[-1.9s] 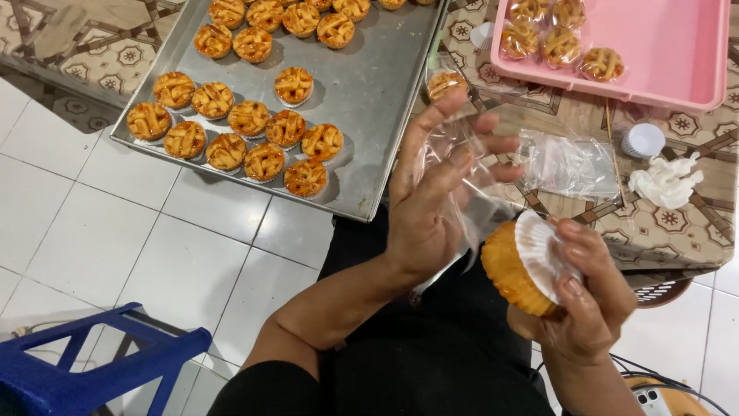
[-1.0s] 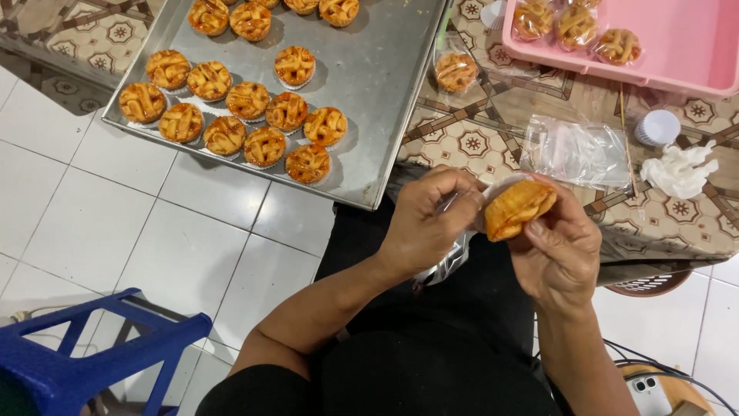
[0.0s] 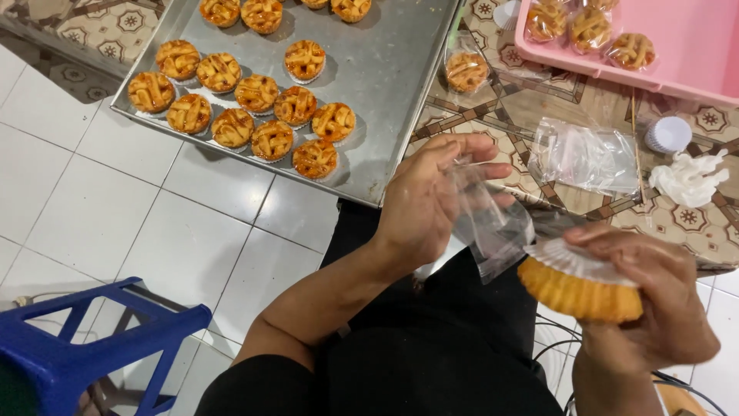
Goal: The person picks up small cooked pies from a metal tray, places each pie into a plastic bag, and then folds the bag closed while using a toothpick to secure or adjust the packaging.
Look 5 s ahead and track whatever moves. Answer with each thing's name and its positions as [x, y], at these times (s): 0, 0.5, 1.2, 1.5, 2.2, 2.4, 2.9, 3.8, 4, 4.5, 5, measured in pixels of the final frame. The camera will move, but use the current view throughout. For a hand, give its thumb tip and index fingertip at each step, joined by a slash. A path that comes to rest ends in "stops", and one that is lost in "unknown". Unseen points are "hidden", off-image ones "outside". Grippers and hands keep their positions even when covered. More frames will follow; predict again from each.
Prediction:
small lattice pie in white paper liner: [580, 283] [556, 289] [551, 174] [484, 154] [474, 142] stops
small clear plastic bag: [488, 220] [503, 208] [440, 176] [439, 185] [477, 199] [496, 213] [490, 216] [494, 230] [486, 228] [462, 220] [440, 212]
left hand: [449, 147]/[481, 140] [464, 155]/[507, 128] [424, 159]/[405, 95] [399, 155]/[406, 113] [442, 168]/[453, 174] [479, 205]/[481, 193] [480, 189]/[462, 210] [476, 230]/[468, 232] [476, 215]/[464, 220] [485, 194]/[487, 193] [429, 175]/[417, 148]
right hand: [586, 297]/[624, 270] [538, 299]/[598, 294] [546, 195]/[566, 153] [489, 167]/[487, 151] [507, 214]/[515, 181] [496, 246]/[513, 191] [534, 226]/[538, 224] [503, 230]/[503, 232] [499, 238]/[498, 237] [477, 236]/[488, 241] [456, 237]/[436, 197]

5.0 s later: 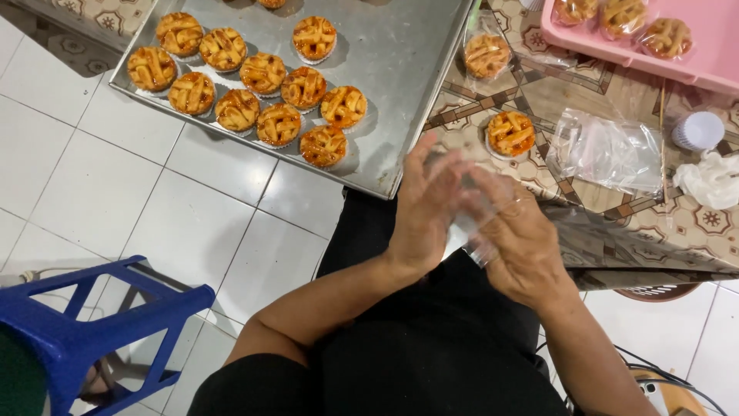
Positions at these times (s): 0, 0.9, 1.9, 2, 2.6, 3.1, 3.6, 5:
small lattice pie in white paper liner: [510, 134] [510, 134] [503, 138] [505, 137] [543, 202] [539, 240] [535, 261] [566, 222]
small clear plastic bag: [462, 208] [469, 189] [481, 197] [481, 197] [477, 191] [492, 185] [501, 205] [525, 181]
left hand: [455, 170]/[435, 137] [469, 159]/[458, 134] [495, 158]/[479, 150] [495, 158]/[479, 150] [457, 137]/[463, 137] [467, 134]/[483, 97] [474, 156]/[487, 102] [552, 209]/[522, 107]
right hand: [478, 235]/[460, 193] [452, 231]/[451, 178] [501, 137]/[511, 126] [501, 137]/[514, 124] [555, 222]/[588, 202] [531, 258]/[572, 260] [533, 270]/[572, 284] [543, 215]/[589, 250]

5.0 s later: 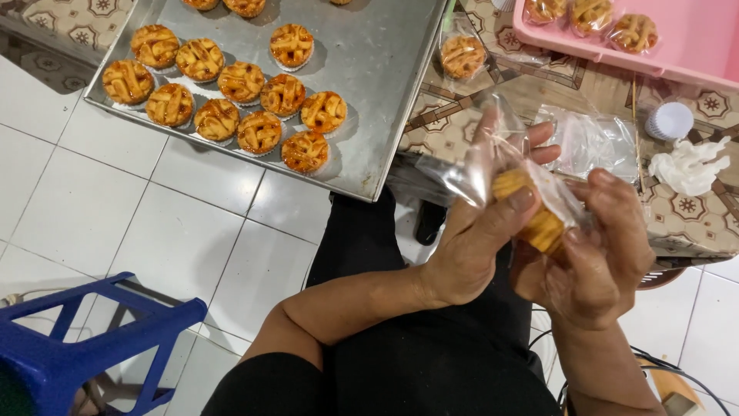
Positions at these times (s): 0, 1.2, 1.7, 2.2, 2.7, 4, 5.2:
small lattice pie in white paper liner: [535, 209] [464, 236] [510, 263] [502, 260] [501, 264] [508, 279] [503, 282]
small clear plastic bag: [502, 173] [442, 249] [493, 282] [485, 280] [482, 285] [488, 293] [486, 299]
left hand: [527, 199]/[496, 103] [465, 232]/[468, 210] [502, 257]/[505, 245] [490, 251]/[494, 248] [491, 250]/[493, 251] [492, 266]/[489, 264] [494, 269]/[489, 267]
right hand: [523, 206]/[565, 237] [474, 230]/[468, 210] [513, 257]/[509, 243] [517, 268]/[525, 259] [515, 278]/[519, 279] [520, 299]/[528, 291] [526, 286]/[524, 287]

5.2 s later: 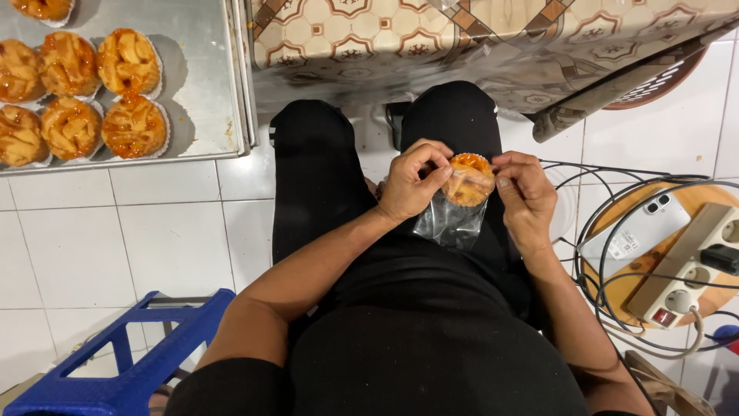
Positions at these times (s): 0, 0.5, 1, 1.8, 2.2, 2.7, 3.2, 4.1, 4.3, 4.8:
small lattice pie in white paper liner: [469, 179] [468, 185] [465, 191] [466, 198] [468, 206] [474, 207] [463, 183] [453, 202] [433, 176] [334, 116]
small clear plastic bag: [455, 207] [458, 210] [459, 214] [466, 214] [465, 213] [475, 204] [462, 193] [443, 207] [423, 187] [324, 117]
left hand: [453, 168]/[448, 169] [457, 174]/[450, 175] [453, 173]/[448, 179] [455, 176]/[453, 181] [458, 172]/[457, 176] [498, 250]/[465, 180] [444, 201]/[488, 147] [459, 155]/[463, 152] [416, 133]/[432, 88] [333, 139]/outside
right hand: [497, 174]/[494, 177] [495, 182]/[494, 178] [491, 178]/[490, 185] [493, 176]/[492, 184] [495, 178]/[497, 185] [505, 181]/[504, 187] [520, 188]/[525, 147] [490, 178]/[480, 159] [481, 158]/[456, 118] [407, 135]/[393, 71]

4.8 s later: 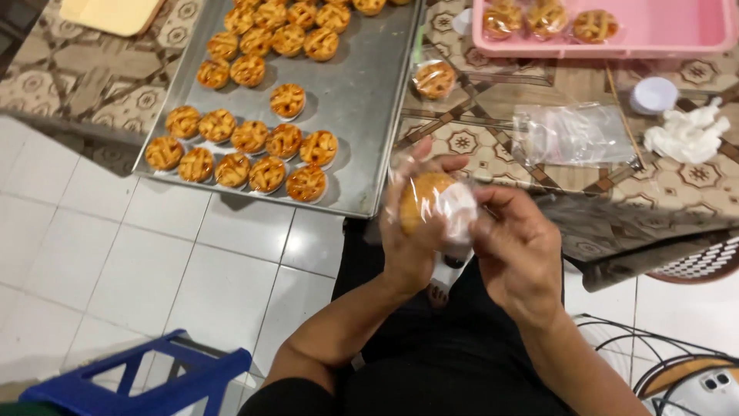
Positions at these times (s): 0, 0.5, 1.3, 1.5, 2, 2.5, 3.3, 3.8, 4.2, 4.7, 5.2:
small lattice pie in white paper liner: [438, 209] [462, 204] [472, 210] [474, 212] [477, 209] [470, 210] [462, 211] [462, 215] [456, 217] stops
small clear plastic bag: [432, 208] [454, 196] [465, 202] [466, 202] [469, 201] [461, 202] [452, 205] [452, 209] [450, 210] [450, 211] [445, 216]
left hand: [446, 218]/[428, 144] [404, 149]/[466, 124] [427, 162]/[485, 128] [430, 158]/[510, 173] [453, 168]/[499, 139] [440, 170]/[494, 144] [459, 195]/[489, 148] [438, 182]/[484, 157] [423, 177]/[482, 159] [415, 166]/[473, 158] [455, 207]/[475, 170]
right hand: [477, 230]/[473, 194] [475, 270]/[490, 235] [491, 277]/[498, 221] [494, 273]/[499, 216] [488, 274]/[496, 216] [489, 278]/[489, 221] [477, 267]/[492, 209] [485, 272]/[484, 216] [481, 272]/[477, 221] [489, 282]/[482, 231] [483, 254]/[474, 211]

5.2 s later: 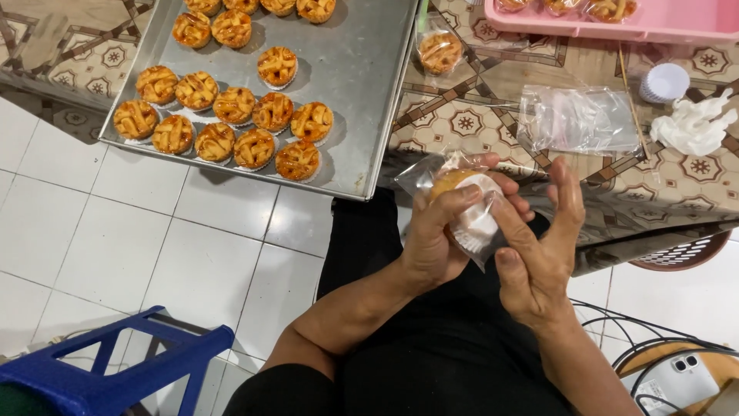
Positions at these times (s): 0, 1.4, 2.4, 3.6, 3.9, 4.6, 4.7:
small lattice pie in white paper liner: [468, 209] [490, 181] [493, 167] [413, 137] [411, 135] [414, 141] [424, 144]
small clear plastic bag: [461, 205] [489, 186] [493, 171] [416, 139] [410, 138] [412, 142] [421, 143]
thin wooden skewer: [633, 101] [633, 101] hidden hidden [646, 114] [567, 207] [563, 200]
left hand: [473, 196]/[495, 155] [504, 197]/[496, 128] [489, 167]/[499, 123] [391, 136]/[406, 96] [388, 138]/[402, 89] [362, 127]/[406, 91] [376, 131]/[420, 96]
right hand: [500, 246]/[490, 200] [633, 124]/[641, 117] [598, 85]/[636, 47] [574, 20]/[566, 18] [565, 81]/[532, 63] [532, 200]/[522, 159] [530, 185]/[518, 148]

